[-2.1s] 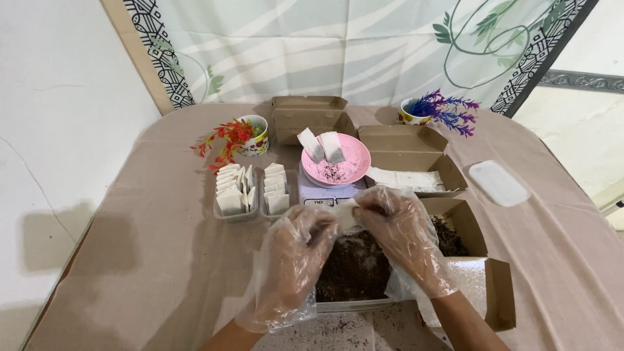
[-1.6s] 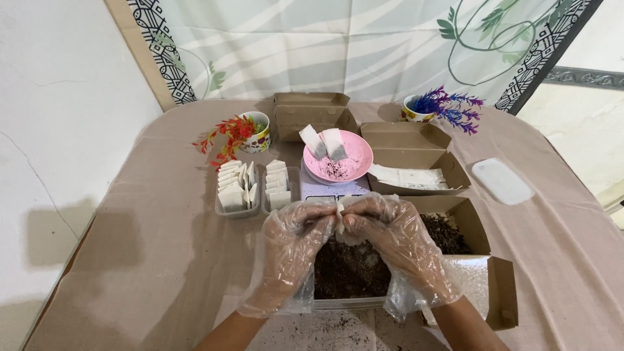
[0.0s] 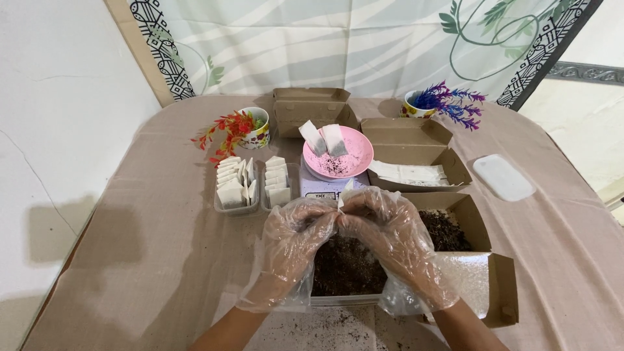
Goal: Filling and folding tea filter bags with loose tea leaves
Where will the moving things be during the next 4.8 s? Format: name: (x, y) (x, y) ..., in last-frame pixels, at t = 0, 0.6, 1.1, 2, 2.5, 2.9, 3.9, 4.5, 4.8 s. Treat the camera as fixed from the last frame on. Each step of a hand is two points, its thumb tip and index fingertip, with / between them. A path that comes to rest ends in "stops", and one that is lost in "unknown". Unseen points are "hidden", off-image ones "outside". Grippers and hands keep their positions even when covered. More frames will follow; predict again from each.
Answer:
white tea filter bag: (344, 198) (339, 203) (341, 215) (340, 207) (344, 203) (349, 204) (330, 194) stops
left hand: (334, 217)/(335, 214) (331, 211)/(328, 210) (336, 220)/(334, 205) (339, 214)/(339, 221) (339, 225)/(342, 213) (346, 212)/(339, 214) (318, 204)/(320, 201) (304, 211)/(322, 203) (307, 214)/(319, 205)
right hand: (338, 218)/(337, 218) (354, 209)/(357, 208) (359, 213)/(355, 206) (360, 211)/(355, 208) (353, 220)/(353, 208) (343, 221)/(348, 206) (351, 257)/(340, 234) (346, 249)/(347, 240) (358, 252)/(358, 252)

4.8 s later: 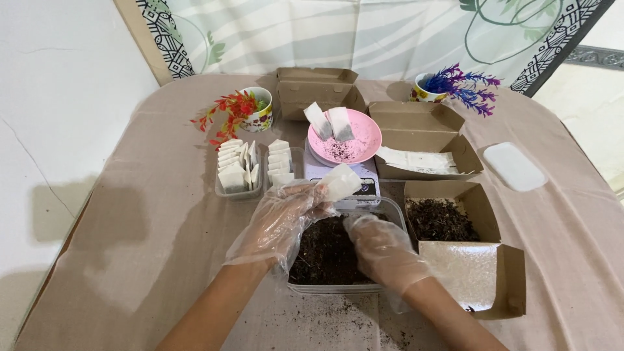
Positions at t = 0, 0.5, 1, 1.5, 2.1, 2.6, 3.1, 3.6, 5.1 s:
white tea filter bag: (340, 183) (344, 188) (341, 197) (355, 212) (358, 215) (345, 198) (342, 197) (347, 203) (357, 201)
left hand: (314, 202)/(326, 192) (327, 206)/(333, 196) (328, 205)/(331, 206) (351, 214)/(352, 213) (341, 216)/(343, 212) (325, 200)/(331, 203) (325, 196)/(333, 197) (335, 198)/(335, 202) (350, 221)/(352, 213)
right hand: (362, 241)/(362, 241) (356, 238)/(355, 241) (367, 243)/(357, 234) (381, 214)/(369, 207) (388, 213)/(379, 215) (365, 255)/(357, 233) (364, 274)/(346, 246) (376, 226)/(371, 217) (372, 212)/(371, 208)

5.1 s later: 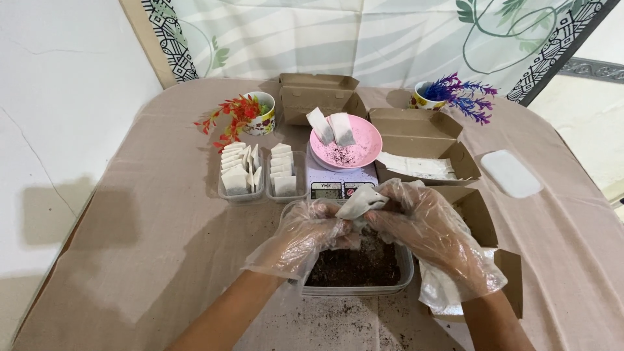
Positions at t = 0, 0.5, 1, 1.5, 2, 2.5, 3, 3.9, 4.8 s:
white tea filter bag: (358, 203) (353, 200) (351, 200) (360, 199) (343, 193) (346, 199) (351, 194) (354, 191) (353, 200)
left hand: (351, 222)/(352, 214) (350, 221)/(350, 214) (338, 223)/(346, 217) (342, 207)/(346, 204) (335, 206)/(342, 210) (338, 209)/(335, 202) (363, 208)/(343, 197) (344, 211)/(334, 193) (351, 213)/(351, 195)
right hand: (373, 213)/(372, 210) (374, 225)/(363, 221) (355, 226)/(358, 213) (375, 191)/(377, 193) (366, 223)/(352, 222) (344, 210)/(347, 202) (353, 203)/(352, 203) (368, 195)/(375, 188) (362, 198)/(357, 194)

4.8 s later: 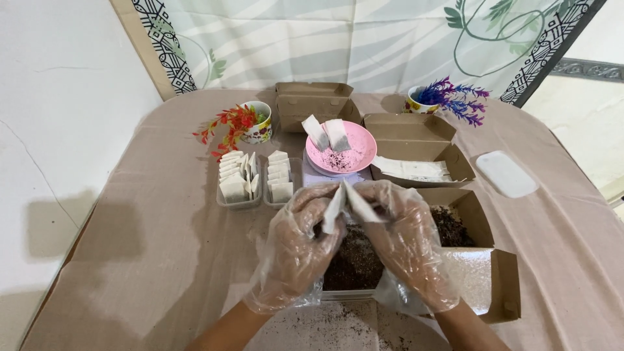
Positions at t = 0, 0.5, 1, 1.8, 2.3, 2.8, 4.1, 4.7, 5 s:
white tea filter bag: (345, 202) (347, 189) (334, 189) (345, 200) (357, 204) (359, 176) (351, 136) stops
white tea filter bag: hidden hidden hidden hidden hidden hidden hidden (389, 153) (418, 130)
left hand: (342, 215)/(342, 197) (345, 204)/(340, 203) (348, 202)/(324, 201) (346, 222)/(333, 190) (326, 206)/(340, 207) (300, 188)/(313, 187) (310, 190)/(316, 187) (313, 193)/(318, 189) (318, 194)/(319, 190)
right hand: (354, 200)/(349, 196) (369, 203)/(357, 200) (354, 239)/(341, 221) (329, 216)/(343, 184) (359, 210)/(358, 204) (359, 179)/(367, 189) (386, 180)/(394, 162) (398, 155)/(396, 161) (424, 131)/(421, 140)

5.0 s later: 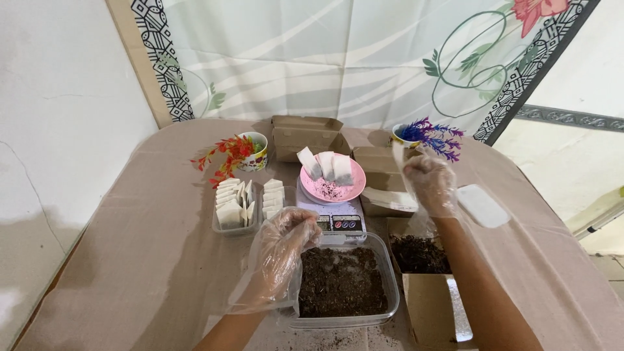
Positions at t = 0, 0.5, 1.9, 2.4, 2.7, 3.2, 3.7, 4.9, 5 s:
white tea filter bag: (402, 166) (346, 224) (329, 239) (327, 220) (333, 220) (326, 224) (301, 213) stops
left hand: (314, 222)/(315, 218) (334, 237)/(327, 213) (289, 227)/(297, 218) (311, 231)/(315, 216) (311, 219)/(329, 214) (325, 227)/(317, 246) (293, 211)/(300, 212) stops
right hand: (407, 166)/(404, 174) (357, 220)/(359, 231) (355, 222)/(345, 218) (334, 231)/(330, 228) (337, 231)/(335, 225) (329, 236)/(332, 233) (318, 280)/(310, 270) (348, 252)/(354, 256) (344, 255)/(354, 259)

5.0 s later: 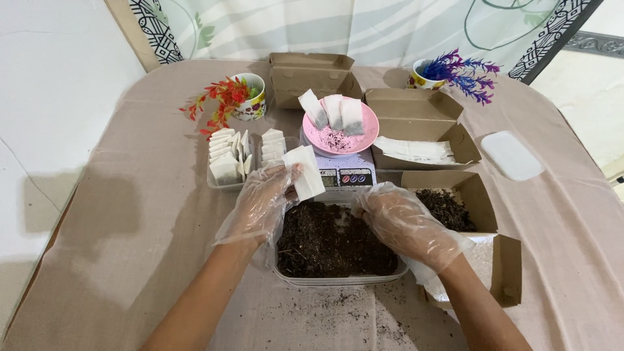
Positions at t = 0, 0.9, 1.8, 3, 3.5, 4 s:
left hand: (296, 168)/(305, 168) (301, 166)/(302, 165) (301, 174)/(307, 169) (304, 177)/(311, 179) (305, 168)/(310, 167) (305, 164)/(309, 163)
right hand: (352, 216)/(362, 221) (335, 225)/(337, 221) (364, 219)/(359, 218) (390, 249)/(374, 233) (380, 208)/(404, 210) (368, 222)/(379, 223)

